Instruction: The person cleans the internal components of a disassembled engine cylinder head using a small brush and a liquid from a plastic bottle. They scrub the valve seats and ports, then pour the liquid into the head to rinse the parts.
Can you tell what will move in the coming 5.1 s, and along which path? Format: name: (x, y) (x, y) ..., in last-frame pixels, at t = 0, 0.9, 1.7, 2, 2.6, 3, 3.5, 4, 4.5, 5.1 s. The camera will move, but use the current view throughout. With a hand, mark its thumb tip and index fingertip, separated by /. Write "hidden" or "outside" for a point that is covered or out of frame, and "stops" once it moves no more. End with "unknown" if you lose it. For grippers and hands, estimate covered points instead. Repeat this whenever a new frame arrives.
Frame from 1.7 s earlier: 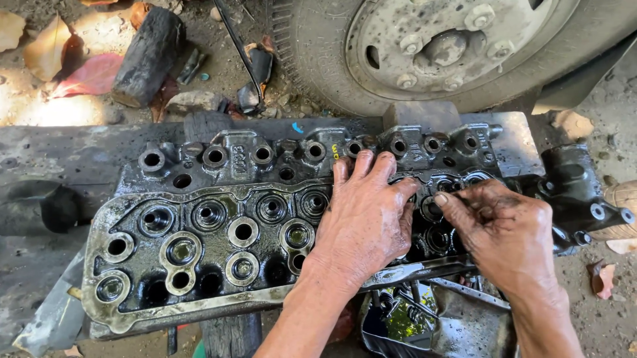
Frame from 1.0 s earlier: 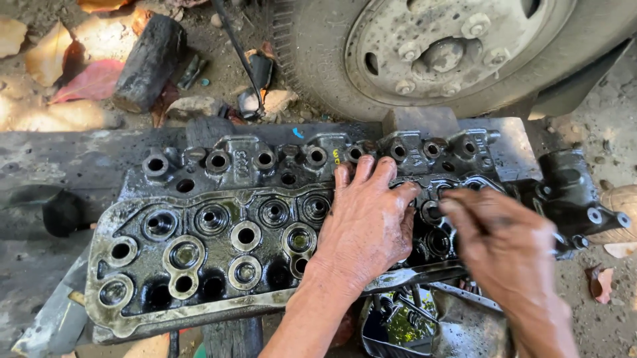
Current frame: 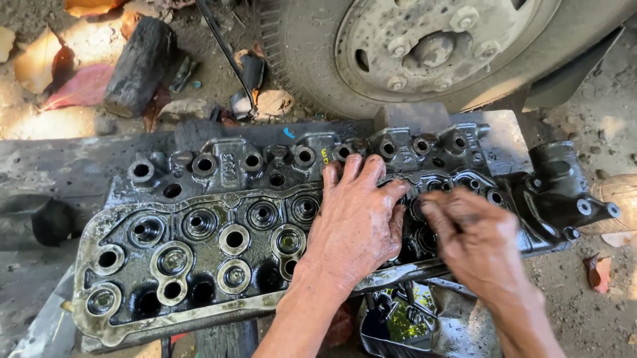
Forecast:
dark cylindrical scrubbing stick: (420, 205) (426, 209) (429, 207) (428, 208) (421, 209) (435, 206) (423, 210) (427, 208) (507, 181) (486, 217)
left hand: (392, 210)/(396, 196) (391, 213)/(396, 199) (393, 212)/(398, 194) (393, 213)/(397, 195) (394, 213)/(397, 197) (393, 213)/(397, 196) (396, 213)/(399, 196) (397, 213)/(402, 196) (398, 213)/(403, 192) (476, 243)/(507, 210)
right hand: (434, 206)/(440, 220) (443, 207)/(448, 222) (440, 208)/(443, 214) (436, 210)/(435, 208) (430, 214)/(433, 227) (453, 208)/(454, 209) (434, 214)/(428, 205) (437, 209)/(434, 202) (543, 184)/(550, 183) (523, 209)/(512, 199)

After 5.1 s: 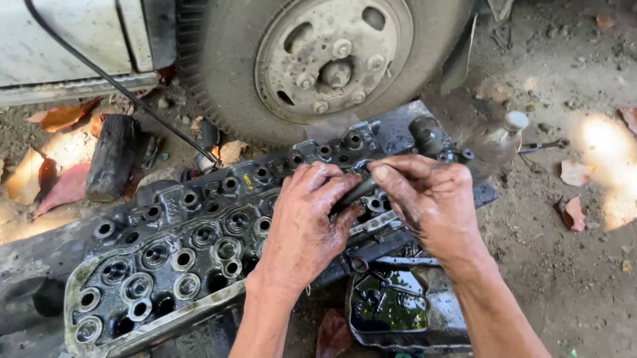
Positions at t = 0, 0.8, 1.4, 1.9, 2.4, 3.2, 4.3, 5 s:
dark cylindrical scrubbing stick: (356, 192) (255, 175) (265, 173) (255, 173) (327, 172) (354, 182) (388, 186) (375, 200)
left hand: (357, 213)/(361, 182) (254, 196)/(255, 173) (264, 197)/(258, 165) (265, 175)/(244, 138) (331, 185)/(324, 159) (354, 191)/(351, 172) (381, 209)/(387, 188) (357, 213)/(364, 187)
right hand: (380, 178)/(375, 173) (279, 219)/(281, 207) (292, 227)/(296, 218) unknown

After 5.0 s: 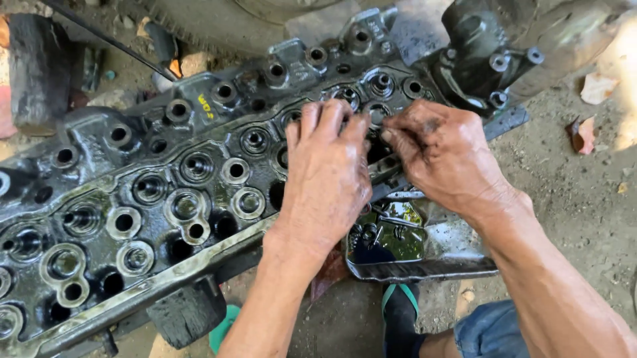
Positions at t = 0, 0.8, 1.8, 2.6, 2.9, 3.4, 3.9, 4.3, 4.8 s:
dark cylindrical scrubbing stick: (378, 132) (397, 127) (387, 138) (385, 132) (395, 128) (389, 135) (384, 138) (390, 136) (377, 136)
left hand: (355, 151)/(364, 113) (356, 157)/(361, 130) stops
right hand: (393, 133)/(389, 130) (411, 117)/(414, 123) (407, 124)/(412, 143) (386, 135)/(386, 128) (410, 111)/(429, 136) (408, 112)/(428, 135) (399, 124)/(402, 128) (409, 117)/(423, 136) (392, 129)/(390, 130)

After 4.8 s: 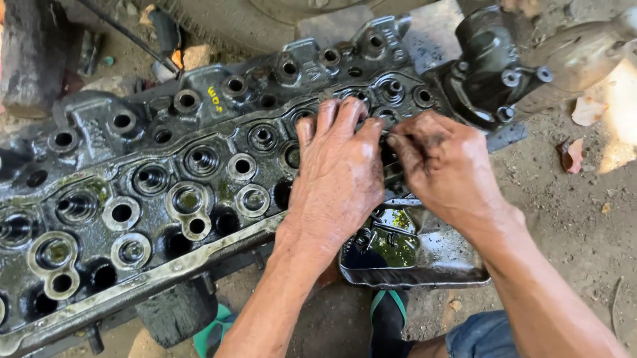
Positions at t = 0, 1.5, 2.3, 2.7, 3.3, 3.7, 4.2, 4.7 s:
dark cylindrical scrubbing stick: (389, 139) hidden hidden hidden hidden (432, 111) (409, 115) (444, 121)
clear plastic bottle with white cap: (571, 68) (589, 153) (523, 184) outside (563, 88) (584, 91) stops
left hand: (371, 154)/(377, 132) (391, 139)/(401, 130) (407, 134)/(416, 130) (413, 126)/(418, 127) (423, 114)/(432, 109) (417, 111)/(426, 97) (394, 106)/(404, 95) (453, 151)/(449, 129)
right hand: (404, 133)/(403, 134) (586, 197)/(576, 125) (534, 238)/(523, 158) (579, 178)/(619, 101) (493, 112)/(522, 77) (508, 145)/(530, 152) (427, 160)/(419, 129) (441, 179)/(445, 155)

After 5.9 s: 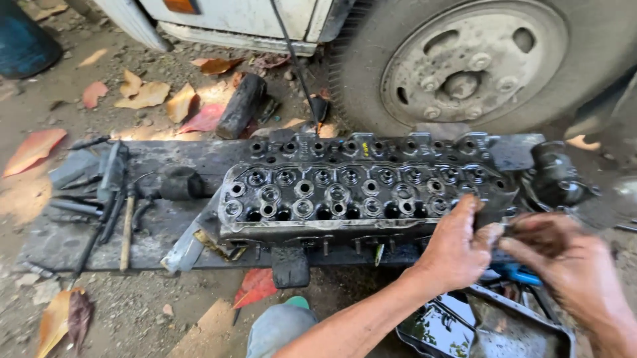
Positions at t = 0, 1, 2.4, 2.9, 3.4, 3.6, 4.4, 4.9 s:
dark cylindrical scrubbing stick: (504, 233) (471, 228) (496, 228) (495, 201) (500, 195) (491, 195) (487, 197) hidden
left hand: (493, 232)/(488, 221) (452, 222)/(459, 218) (470, 228)/(474, 223) (469, 214)/(494, 200) (475, 220)/(489, 209) (478, 216)/(492, 207) (458, 209)/(477, 206) (468, 214)/(483, 198)
right hand: (517, 249)/(532, 231) (474, 235)/(483, 229) (498, 238)/(499, 221) (499, 201)/(505, 184) (488, 204)/(503, 197) (480, 201)/(503, 204) (474, 204)/(489, 200) (497, 218)/(491, 203)

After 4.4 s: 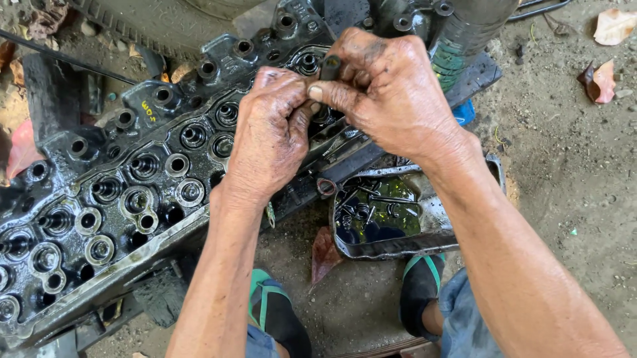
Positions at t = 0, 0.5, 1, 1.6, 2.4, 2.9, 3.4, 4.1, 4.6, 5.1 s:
dark cylindrical scrubbing stick: (327, 74) hidden hidden hidden hidden (328, 110) (328, 110) (328, 109) hidden hidden
left hand: (307, 110)/(322, 95) (322, 109)/(326, 78) (317, 106)/(332, 99) (320, 112)/(333, 103) (312, 106)/(328, 104) (320, 98)/(328, 88) (322, 103)/(333, 100) (322, 90)/(331, 85) (322, 98)/(333, 97) (322, 109)/(335, 109)
right hand: (317, 95)/(329, 79) (360, 94)/(345, 77) (366, 96)/(358, 77) (364, 107)/(358, 92) (364, 108)/(360, 95) (368, 109)/(360, 92) (365, 110)/(370, 108) (367, 109)/(363, 98) (365, 109)/(365, 104) (366, 111)/(370, 112)

